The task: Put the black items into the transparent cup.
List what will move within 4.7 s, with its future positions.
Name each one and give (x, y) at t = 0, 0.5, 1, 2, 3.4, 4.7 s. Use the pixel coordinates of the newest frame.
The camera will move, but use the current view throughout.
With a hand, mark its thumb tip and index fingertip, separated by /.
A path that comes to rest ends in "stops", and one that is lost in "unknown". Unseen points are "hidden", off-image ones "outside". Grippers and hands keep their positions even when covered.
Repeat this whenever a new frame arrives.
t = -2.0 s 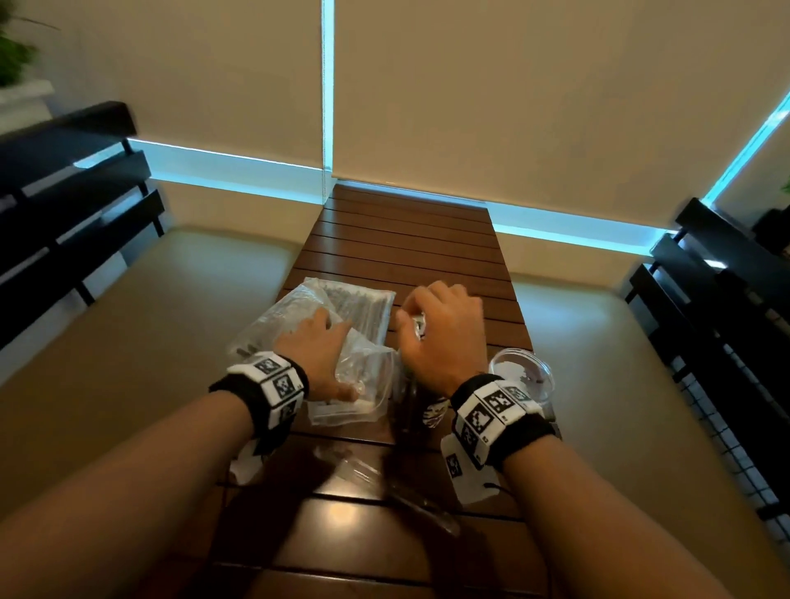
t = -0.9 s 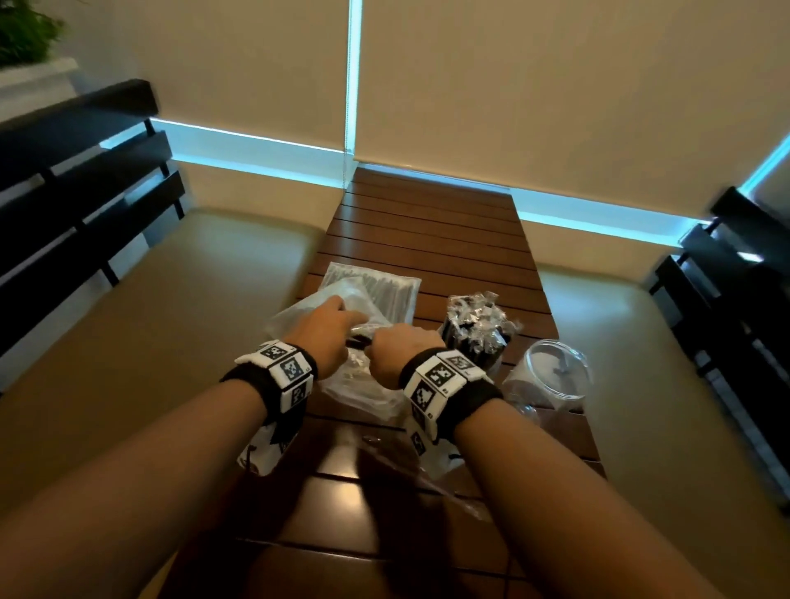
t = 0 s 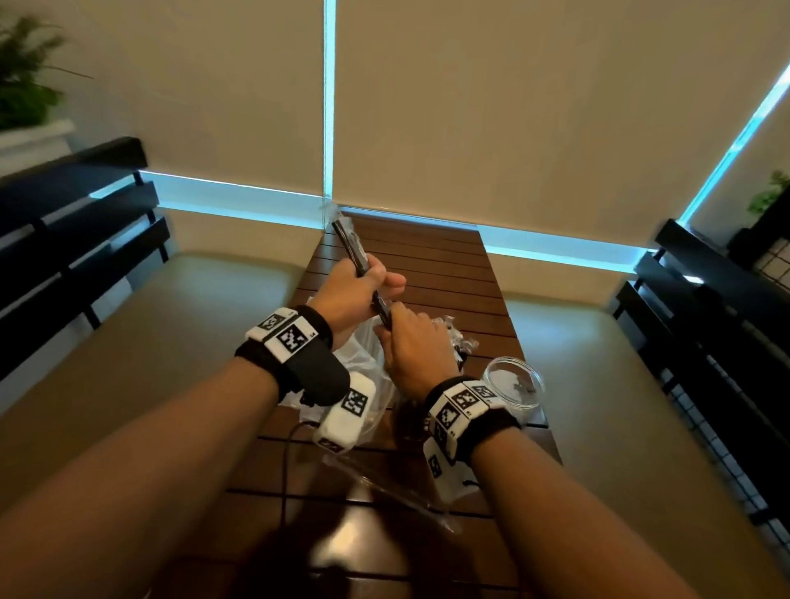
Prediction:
transparent cup packed with black straws: (417, 414) (423, 393) (423, 391) (424, 396) (423, 377) (477, 360)
small bunch of wrapped black straws: (364, 269) (389, 278) (391, 282) (432, 298) hidden hidden
left hand: (381, 265)/(386, 270) (400, 273)/(408, 273) (400, 280)/(408, 275) (457, 269)/(446, 236) (438, 397)/(438, 347) (334, 320)/(338, 322)
right hand: (373, 328)/(383, 323) (409, 353)/(432, 322) (404, 361)/(427, 325) (407, 367)/(431, 325) (414, 308)/(426, 311) (423, 304)/(422, 317)

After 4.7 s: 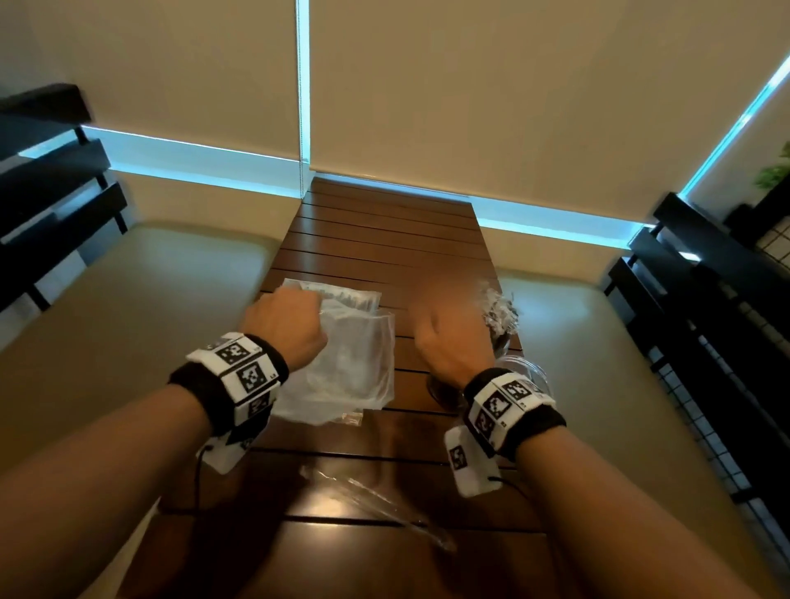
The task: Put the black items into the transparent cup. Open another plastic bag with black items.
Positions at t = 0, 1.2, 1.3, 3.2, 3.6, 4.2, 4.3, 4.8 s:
crumpled clear plastic bag: (336, 364) (366, 561) (374, 593) outside stops
zip bag of wrapped black straws: (338, 301) (338, 301) (338, 301) (304, 338) (313, 332) (336, 293) (349, 329) (385, 399)
left hand: (308, 318)/(313, 320) (298, 450)/(276, 392) (333, 471)/(317, 409) unknown
right hand: (416, 299)/(415, 313) (435, 473)/(430, 442) (438, 520)/(427, 491) (343, 435)/(328, 411) (331, 409)/(342, 399) (359, 247)/(354, 268) (370, 269)/(362, 285) (389, 347)/(389, 358)

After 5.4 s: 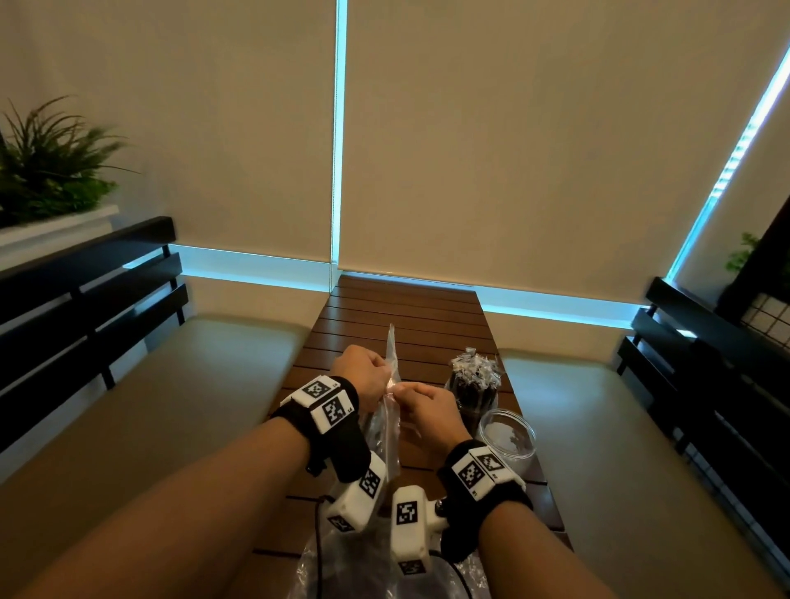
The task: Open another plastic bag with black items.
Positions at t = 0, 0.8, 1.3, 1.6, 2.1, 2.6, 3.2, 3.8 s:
left hand: (390, 367)/(396, 379) (392, 379)/(399, 378) (393, 376)/(397, 380) (382, 375)/(391, 376) (383, 380)/(387, 372) (390, 383)/(391, 371) (391, 389)/(391, 378) (383, 374)/(388, 370)
right hand: (391, 393)/(383, 397) (396, 381)/(394, 380) (392, 383)/(397, 376) (385, 389)/(379, 389) (379, 387)/(387, 387) (398, 384)/(392, 386) (383, 369)/(381, 372) (392, 372)/(385, 373)

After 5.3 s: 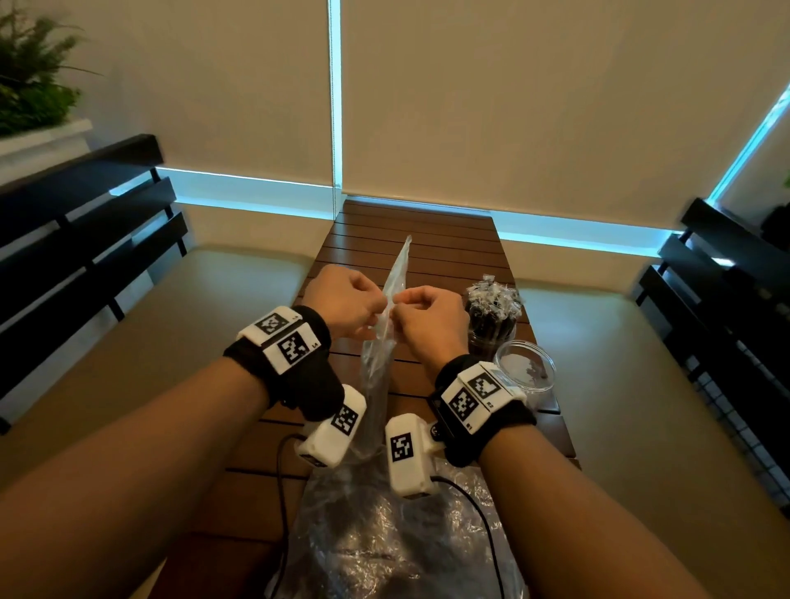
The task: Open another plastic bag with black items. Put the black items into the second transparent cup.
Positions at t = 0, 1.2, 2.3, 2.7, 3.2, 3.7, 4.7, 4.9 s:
zip bag of wrapped black straws: (377, 358) (371, 370) (368, 390) (388, 386) (390, 398) (372, 388) stops
bunch of wrapped black straws: hidden hidden hidden (402, 349) (483, 309) (416, 286) (464, 274) (460, 271)
left hand: (383, 301)/(383, 301) (384, 286)/(377, 295) (394, 317)/(387, 320) (396, 313)/(383, 323) (409, 360)/(413, 354) (459, 249)/(436, 273) (495, 265)/(468, 300) (494, 260)/(465, 295)
right hand: (397, 314)/(392, 304) (390, 327)/(389, 329) (379, 374)/(385, 385) (419, 355)/(428, 360) (498, 323)/(530, 351) (443, 319)/(454, 296) (505, 298)/(514, 314) (507, 392)/(510, 384)

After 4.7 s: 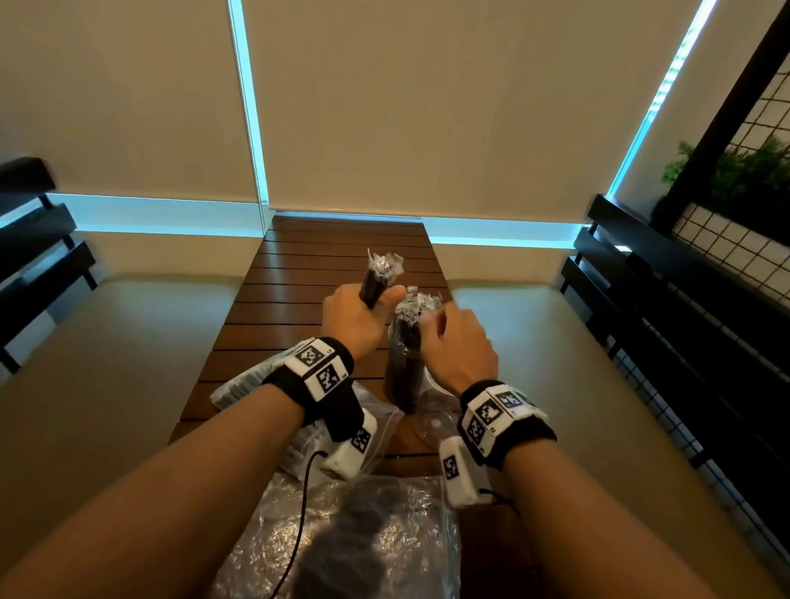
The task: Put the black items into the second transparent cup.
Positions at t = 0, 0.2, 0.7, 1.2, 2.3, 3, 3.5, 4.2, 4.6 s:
zip bag of wrapped black straws: (302, 408) (302, 408) (302, 408) (302, 408) (302, 408) (289, 405) (267, 400) (278, 391) (288, 398)
transparent plastic cup: (436, 410) (443, 391) (420, 429) (430, 419) stops
bunch of wrapped black straws: (374, 294) (368, 292) (388, 310) (438, 300) (423, 376) (413, 387) (413, 387) (413, 387) hidden
left hand: (406, 281)/(385, 318) (404, 277)/(380, 313) (430, 284)/(410, 311) (477, 294)/(462, 295) (425, 350)/(421, 307) (318, 380)/(322, 378) (293, 394)/(314, 379) (295, 385)/(307, 381) (298, 371)/(302, 371)
right hand: (421, 311)/(432, 325) (437, 400)/(440, 391) (390, 384)/(418, 378) (427, 343)/(428, 347) (404, 385)/(422, 368) (340, 393)/(352, 408) (303, 419)/(305, 414) (315, 414)/(319, 405) (350, 388)/(379, 382)

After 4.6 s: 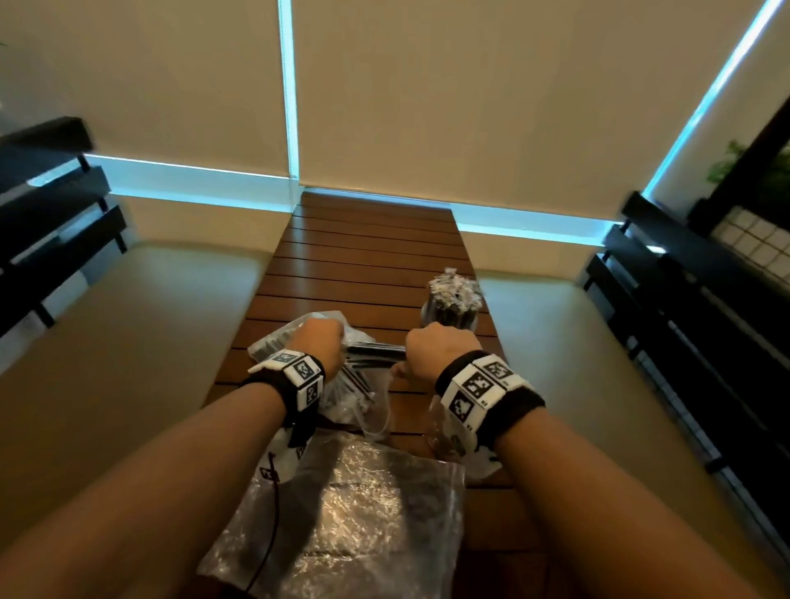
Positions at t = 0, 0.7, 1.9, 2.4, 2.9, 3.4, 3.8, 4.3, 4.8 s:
zip bag of wrapped black straws: (327, 368) (319, 367) (319, 367) (319, 367) (319, 367) (345, 380) (334, 368) (326, 356) (320, 354)
bunch of wrapped black straws: hidden hidden (470, 386) (450, 365) hidden hidden hidden hidden hidden
bunch of wrapped black straws: (377, 354) (381, 277) (540, 288) (492, 356) (472, 374) (465, 374) (462, 361) stops
left hand: (337, 343)/(339, 343) (425, 255)/(416, 278) (502, 373)/(478, 338) (446, 398)/(449, 397) (470, 359)/(485, 353) (395, 354)/(369, 317) (341, 358)/(347, 350) (332, 362)/(350, 347) (327, 354)/(340, 343)
right hand: (392, 363)/(420, 359) (387, 347)/(395, 331) (534, 231)/(530, 268) (470, 327)/(486, 349) (455, 377)/(462, 370) (450, 339)/(468, 325) (374, 374)/(379, 387) (345, 393)/(334, 388) (345, 386)/(338, 375)

